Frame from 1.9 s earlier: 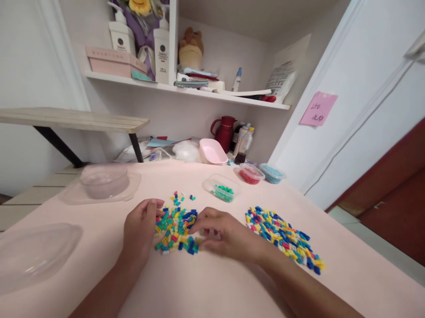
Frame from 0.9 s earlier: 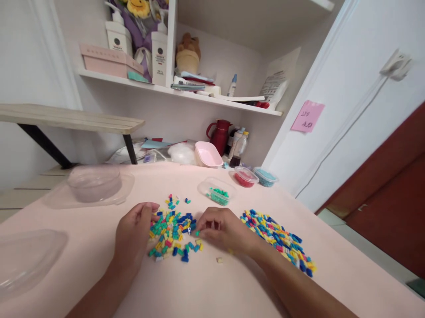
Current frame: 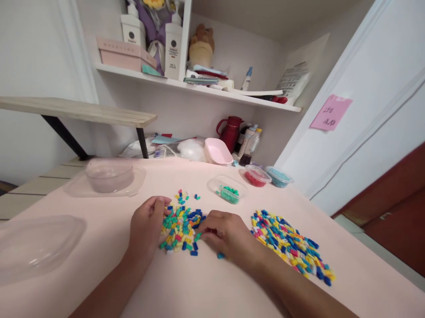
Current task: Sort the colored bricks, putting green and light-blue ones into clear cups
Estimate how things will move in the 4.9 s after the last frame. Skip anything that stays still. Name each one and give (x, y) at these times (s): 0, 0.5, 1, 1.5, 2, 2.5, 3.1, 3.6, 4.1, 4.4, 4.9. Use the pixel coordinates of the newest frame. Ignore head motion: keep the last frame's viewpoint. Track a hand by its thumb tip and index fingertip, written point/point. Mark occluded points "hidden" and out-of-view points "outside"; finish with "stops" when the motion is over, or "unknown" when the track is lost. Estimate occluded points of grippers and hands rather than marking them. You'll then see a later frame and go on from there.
green brick: (198, 236) (199, 240) (241, 185) hidden hidden hidden hidden hidden hidden hidden hidden
green brick: hidden hidden hidden hidden (203, 241) (209, 248) (243, 180) hidden hidden hidden hidden
bunch of blue and yellow bricks: hidden hidden hidden hidden hidden hidden hidden (220, 246) (214, 235) (213, 237) (213, 239)
left hand: (164, 200)/(168, 204) (164, 201)/(168, 205) (162, 199)/(167, 203) (162, 199)/(167, 203) (163, 200)/(169, 204) (163, 199)/(168, 203) (165, 199)/(169, 202) (163, 198)/(167, 203) (158, 197)/(163, 199) (156, 198)/(160, 198) (152, 197)/(159, 197)
right hand: (205, 235)/(196, 238) (203, 244)/(197, 242) (240, 188)/(239, 189) (218, 213)/(212, 214) (198, 251)/(201, 245) (213, 255)/(204, 248) (245, 182)/(244, 179) (216, 210)/(206, 203) (212, 219)/(200, 218) (213, 219)/(200, 211) (207, 225)/(198, 206)

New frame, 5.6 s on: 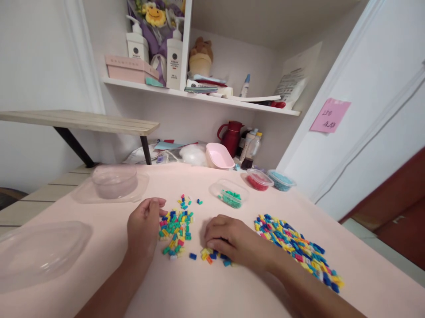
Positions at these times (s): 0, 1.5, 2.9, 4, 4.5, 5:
green brick: (189, 237) (189, 237) (241, 181) hidden hidden hidden
bunch of blue and yellow bricks: (215, 254) (226, 259) (226, 259) (269, 224) hidden hidden
right hand: (207, 243)/(204, 253) (208, 235)/(195, 235) (248, 184)/(242, 177) (238, 233)/(235, 232) (233, 226)/(221, 214) (174, 268)/(163, 235)

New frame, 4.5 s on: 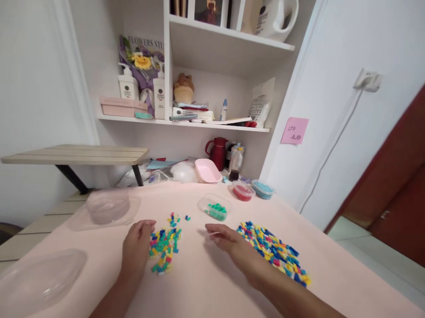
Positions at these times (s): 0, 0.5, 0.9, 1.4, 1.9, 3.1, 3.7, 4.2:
small pile of mixed bricks: (165, 246) (165, 246) (181, 236) stops
left hand: (149, 224)/(154, 224) (145, 221)/(151, 222) (150, 224)/(156, 224) (154, 225)/(157, 220) (156, 267)/(148, 236) (161, 231)/(171, 223) (178, 245)/(183, 259) (155, 233)/(166, 232)
right hand: (217, 239)/(207, 229) (164, 284)/(154, 254) (197, 241)/(187, 236) (200, 239)/(194, 218) (201, 229)/(197, 212) (203, 241)/(186, 239) (204, 245)/(190, 250) (204, 253)/(186, 254)

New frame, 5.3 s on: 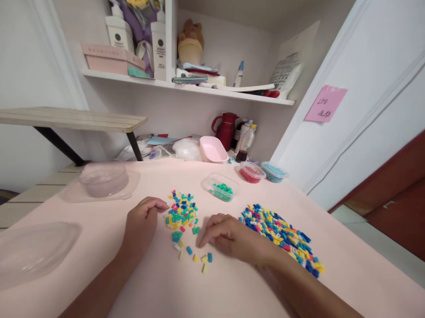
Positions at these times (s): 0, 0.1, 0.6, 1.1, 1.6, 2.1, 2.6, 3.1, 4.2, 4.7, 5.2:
green brick: (197, 230) (197, 230) (204, 237) (228, 193) hidden hidden hidden hidden hidden hidden hidden
green brick: hidden hidden (195, 230) (195, 230) (195, 230) (195, 230) (195, 230) (195, 230) (214, 228) hidden hidden
right hand: (212, 237)/(196, 245) (210, 230)/(195, 230) (212, 236)/(197, 236) (227, 197)/(222, 195) (232, 197)/(223, 194) (200, 237)/(178, 225) (219, 233)/(195, 236) (214, 237)/(193, 242) (223, 225)/(214, 225) (230, 196)/(223, 194) (214, 240)/(201, 239)

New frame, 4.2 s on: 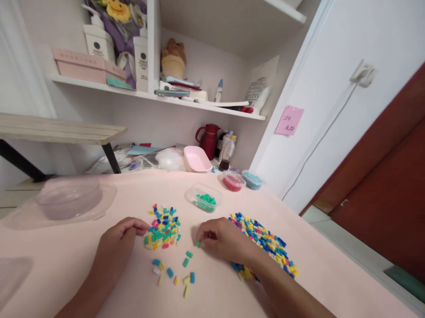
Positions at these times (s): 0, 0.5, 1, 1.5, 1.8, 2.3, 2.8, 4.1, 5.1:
green brick: (189, 254) (189, 254) (190, 254) (188, 256) (187, 256) (197, 240) hidden hidden hidden
green brick: (186, 262) (186, 262) (186, 262) (187, 263) (186, 263) (194, 245) (193, 247) hidden hidden
left hand: (138, 229)/(147, 229) (137, 228)/(147, 229) (137, 230)/(148, 229) (137, 230)/(148, 229) (138, 229)/(148, 229) (137, 231)/(148, 230) (136, 232)/(147, 231) (138, 230)/(149, 231) (152, 239)/(169, 237)
right hand: (207, 239)/(198, 240) (213, 208)/(206, 207) (198, 257)/(185, 257) (197, 263)/(193, 263) (195, 263)/(180, 261) (205, 239)/(196, 241) (221, 200)/(214, 194) (204, 221)/(192, 214) (194, 240)/(181, 230)

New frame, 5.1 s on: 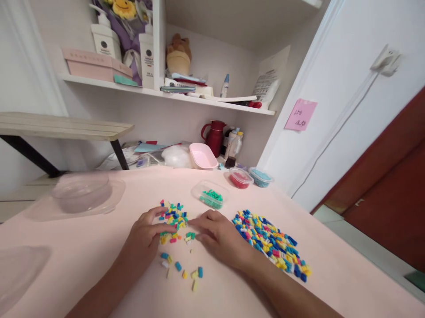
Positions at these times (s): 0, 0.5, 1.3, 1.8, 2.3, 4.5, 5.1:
green brick: (191, 235) (201, 238) (230, 192) (252, 205) hidden hidden hidden
large pile of mixed bricks: (270, 242) (270, 242) (270, 242) (270, 242) (270, 242) (270, 245) (252, 240)
left hand: (160, 234)/(176, 232) (157, 226)/(168, 226) (148, 222)/(158, 225) (145, 221)/(153, 222) (146, 222)/(153, 220) unknown
right hand: (201, 236)/(188, 226) (207, 241)/(201, 238) (231, 191)/(228, 184) (264, 181)/(255, 177) (257, 208)/(251, 207) (304, 273)/(287, 219) (262, 252)/(252, 215)

